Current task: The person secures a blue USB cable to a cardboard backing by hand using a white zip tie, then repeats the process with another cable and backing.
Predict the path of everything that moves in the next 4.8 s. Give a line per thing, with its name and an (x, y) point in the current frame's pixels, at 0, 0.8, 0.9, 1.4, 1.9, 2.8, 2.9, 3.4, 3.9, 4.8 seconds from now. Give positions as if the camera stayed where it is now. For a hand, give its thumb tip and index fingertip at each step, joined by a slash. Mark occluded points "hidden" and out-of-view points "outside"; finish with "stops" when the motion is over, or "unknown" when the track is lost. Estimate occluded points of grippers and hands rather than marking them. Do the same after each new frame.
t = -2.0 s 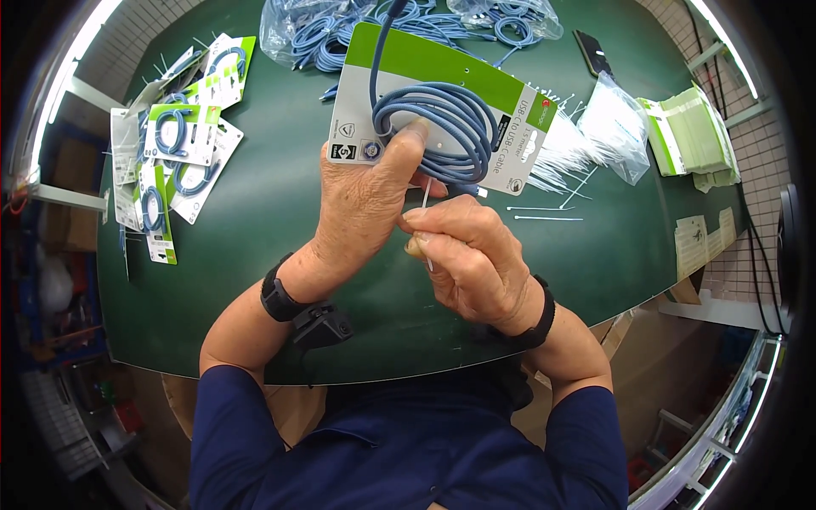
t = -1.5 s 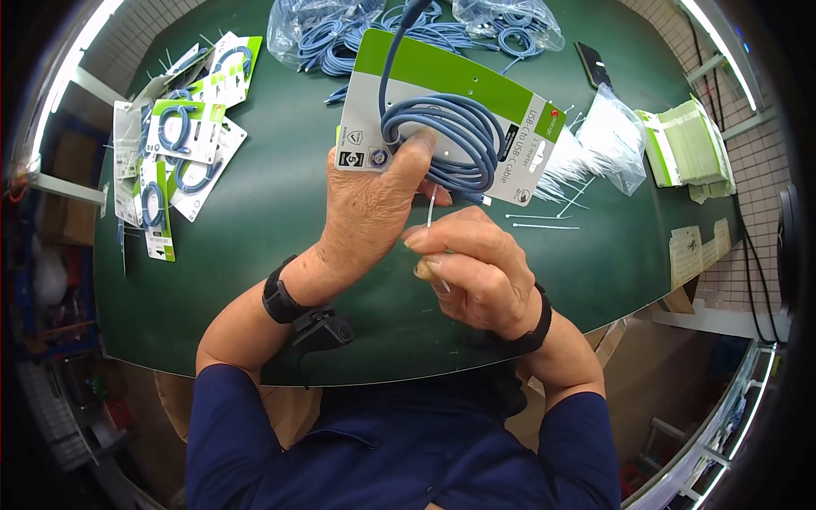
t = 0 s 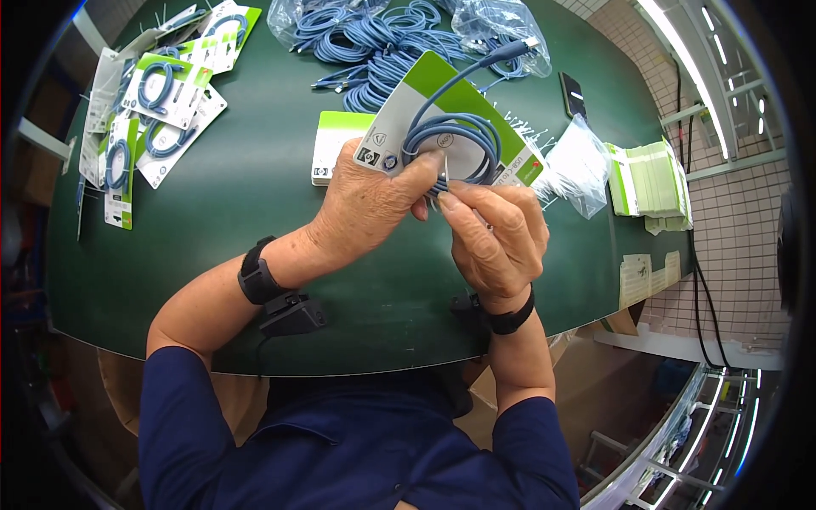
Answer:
green and white cardboard backing: (446, 127) (447, 126) (449, 127) (445, 131) (447, 120) (474, 181) (475, 181) (466, 188) (459, 199) (463, 143)
coiled blue USB cable: (451, 147) (452, 150) (454, 151) (449, 154) (447, 143) (472, 210) (472, 210) (462, 199) (442, 228) (456, 146)
white zip tie: (446, 176) (442, 207) (445, 190) (436, 198) (434, 185) (439, 230) (442, 231) (450, 227) (447, 210) (440, 173)
left hand: (440, 156)/(442, 157) (440, 163)/(443, 159) (442, 166)/(442, 161) (438, 165)/(439, 164) (435, 156)/(438, 152) (461, 204)/(461, 196) (463, 208)/(460, 198) (458, 206)/(456, 188) (446, 217)/(445, 197) (433, 140)/(424, 69)
right hand: (454, 199)/(441, 200) (464, 194)/(469, 196) (463, 191)/(465, 191) (453, 198)/(449, 190) (485, 180)/(485, 176) (491, 196)/(461, 173) (504, 196)/(470, 170) (449, 198)/(458, 179) (497, 179)/(500, 187) (502, 161)/(512, 141)

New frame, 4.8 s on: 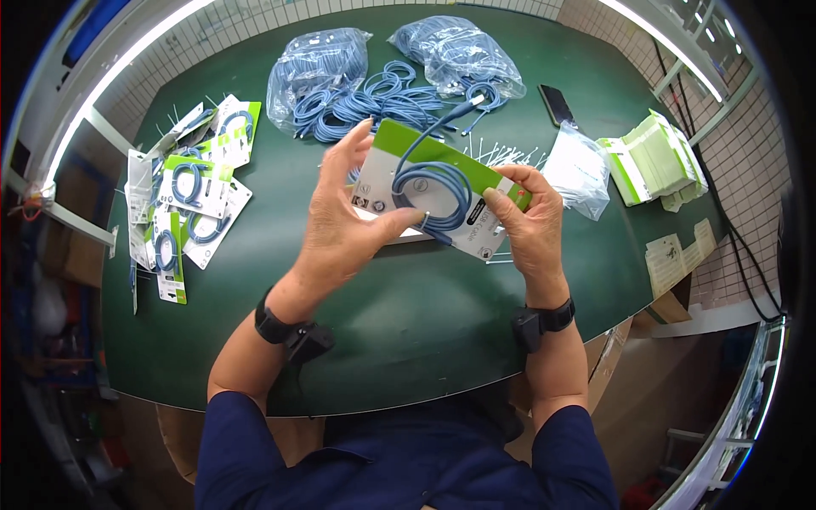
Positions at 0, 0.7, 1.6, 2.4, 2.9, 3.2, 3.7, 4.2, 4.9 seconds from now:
green and white cardboard backing: (442, 189) (431, 250) (414, 258) (411, 258) (413, 258) (411, 259) (420, 266) (436, 268) (442, 274)
coiled blue USB cable: (432, 195) (414, 253) (415, 268) (412, 268) (413, 270) (411, 272) (411, 279) (421, 282) (427, 285)
white zip tie: (425, 221) (419, 277) (409, 278) (408, 283) (408, 285) (407, 287) (409, 292) (416, 293) (427, 258)
left hand: (411, 195)/(391, 138) (406, 248)/(407, 214) (396, 268)/(401, 248) (390, 271)/(397, 257) (392, 271)/(397, 259) (390, 270)/(394, 261) (387, 277)/(394, 263) (395, 279)/(403, 268) (402, 284)/(411, 271)
right hand: (484, 193)/(491, 172) (444, 235)/(451, 202) (420, 252)/(431, 238) (430, 261)/(431, 248) (429, 261)/(431, 250) (428, 261)/(430, 252) (449, 238)/(452, 226) (486, 224)/(491, 218) (490, 214)/(494, 211)

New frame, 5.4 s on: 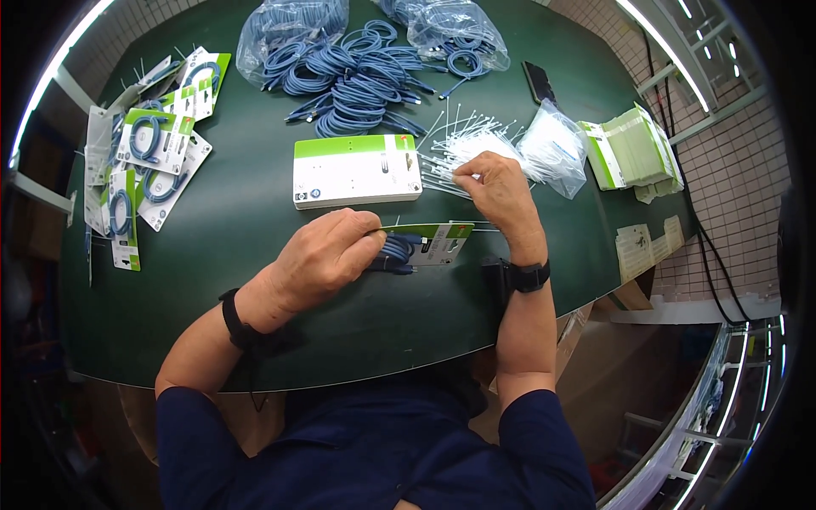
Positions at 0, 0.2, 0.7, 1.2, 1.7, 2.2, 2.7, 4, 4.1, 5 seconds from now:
green and white cardboard backing: (411, 240) (415, 243) (424, 252) (421, 254) (424, 250) (423, 251) (421, 253) (406, 246) (404, 242) (384, 254)
white zip tie: (396, 222) (400, 226) (407, 232) (404, 234) (408, 229) hidden hidden (388, 275) (386, 271) (396, 273)
white zip tie: hidden (492, 166) (459, 199) (447, 197) (427, 193) (410, 202) (400, 247) (392, 236) (390, 228) (381, 201)
left hand: (366, 249)/(379, 237) (369, 252)/(381, 240) (379, 257)/(388, 248) (374, 261)/(383, 249) (377, 258)/(392, 244) (375, 260)/(385, 247) (373, 260)/(385, 248) (373, 247)/(376, 238) (370, 243)/(374, 233) (373, 231)/(375, 217)
right hand: (461, 178)/(462, 172) (469, 157)/(471, 157) (456, 150)/(450, 160) (443, 157)/(435, 165) (442, 153)/(435, 155) (416, 172)/(415, 173) (396, 214)/(395, 209) (426, 180)/(421, 176) (433, 171)/(428, 166) (383, 204)/(391, 198)

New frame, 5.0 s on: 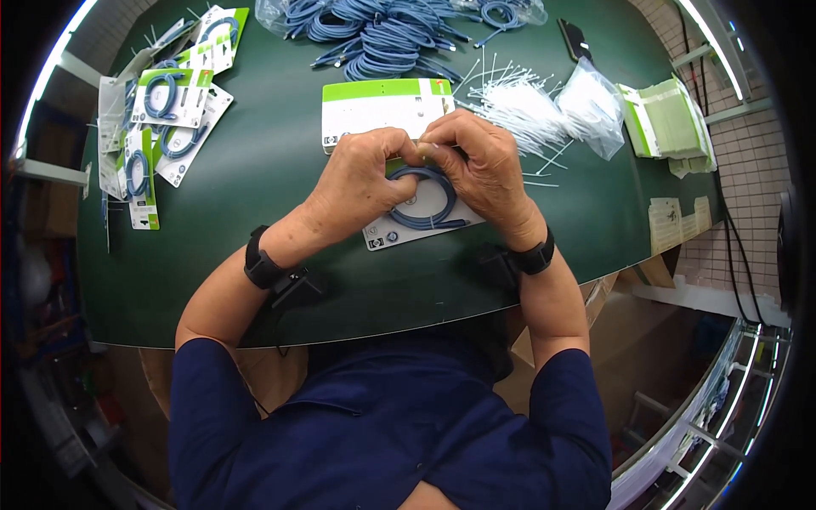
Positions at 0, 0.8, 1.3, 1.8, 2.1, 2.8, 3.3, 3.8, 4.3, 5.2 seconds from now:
green and white cardboard backing: (421, 201) (421, 199) (434, 198) (433, 200) (435, 202) (434, 201) (436, 196) (440, 190) stops
coiled blue USB cable: (421, 198) (419, 192) (437, 191) (436, 193) (438, 195) (436, 196) (439, 190) stops
white zip tie: (432, 222) (433, 218) (453, 221) (452, 221) (454, 223) (451, 224) (455, 219) (457, 216) stops
white zip tie: (420, 145) (420, 139) (455, 122) (450, 130) (449, 132) (450, 128) (462, 141) (456, 155) (459, 137) (457, 134)
left hand: (410, 177)/(412, 162) (411, 172)/(413, 162) (422, 167)/(432, 156) (424, 171)/(431, 160) (427, 172)/(435, 162) (422, 175)/(434, 164) (429, 167)/(438, 154) (430, 162)/(452, 140) (430, 160)/(461, 129) (426, 160)/(455, 132)
right hand: (421, 148)/(430, 143) (419, 148)/(428, 142) (442, 138)/(455, 132) (439, 137)/(449, 131) (441, 135)/(453, 130) (438, 137)/(449, 128) (456, 142)/(445, 126) (463, 175)/(446, 158) (461, 176)/(457, 151) (456, 167)/(459, 145)

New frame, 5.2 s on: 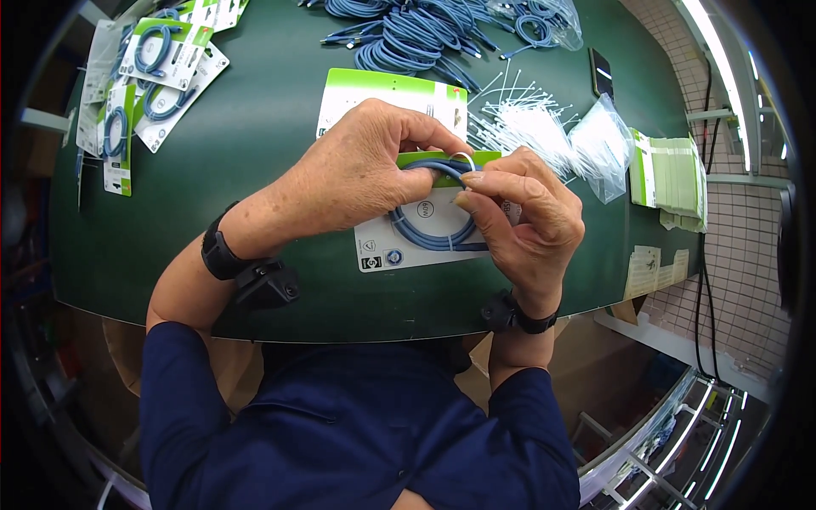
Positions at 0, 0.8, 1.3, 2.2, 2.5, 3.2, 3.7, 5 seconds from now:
green and white cardboard backing: (431, 212) (434, 216) (433, 216) (430, 219) (428, 206) (466, 211) (457, 248) (445, 222)
coiled blue USB cable: (433, 207) (437, 209) (434, 210) (423, 212) (423, 200) (436, 207) (430, 246) (418, 221)
white zip tie: (451, 242) (455, 249) (454, 249) (447, 247) (445, 235) (447, 253) (431, 282) hidden
white zip tie: (468, 162) (476, 168) (470, 170) (450, 177) (449, 169) (443, 176) (440, 212) (417, 193)
left hand: (426, 178)/(464, 153) (437, 175)/(466, 157) (433, 180)/(463, 162) (424, 186)/(452, 172) (414, 175)/(451, 158) (414, 176)/(463, 162) (414, 219)/(477, 195) (407, 225)/(432, 201)
right hand: (458, 195)/(469, 176) (466, 199)/(483, 198) (460, 201)/(478, 198) (450, 205)/(441, 199) (453, 192)/(446, 181) (488, 202)/(468, 159) (450, 180)/(464, 178) (431, 171)/(433, 181)

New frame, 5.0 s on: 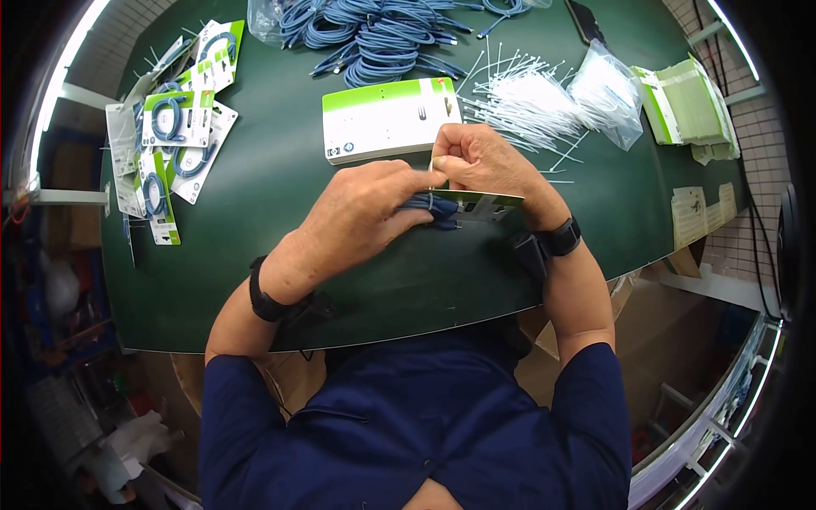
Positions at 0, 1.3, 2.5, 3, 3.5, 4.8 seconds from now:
green and white cardboard backing: (456, 204) (461, 202) (468, 185) (470, 186) (473, 184) (492, 165)
coiled blue USB cable: (431, 209) (446, 210) (457, 192) (461, 194) (469, 192) (493, 185)
white zip tie: (431, 185) (443, 175) (448, 159) (450, 154) (449, 156) hidden
left hand: (423, 215)/(438, 188) (423, 201)/(421, 195) (433, 195)/(432, 185) (437, 197)/(431, 189) (445, 195)/(439, 190) (464, 178)/(447, 172)
right hand: (438, 162)/(442, 171) (447, 148)/(444, 155) (444, 167)/(449, 170) (447, 166)/(454, 170) (449, 169)/(454, 172) (468, 135)/(481, 140)

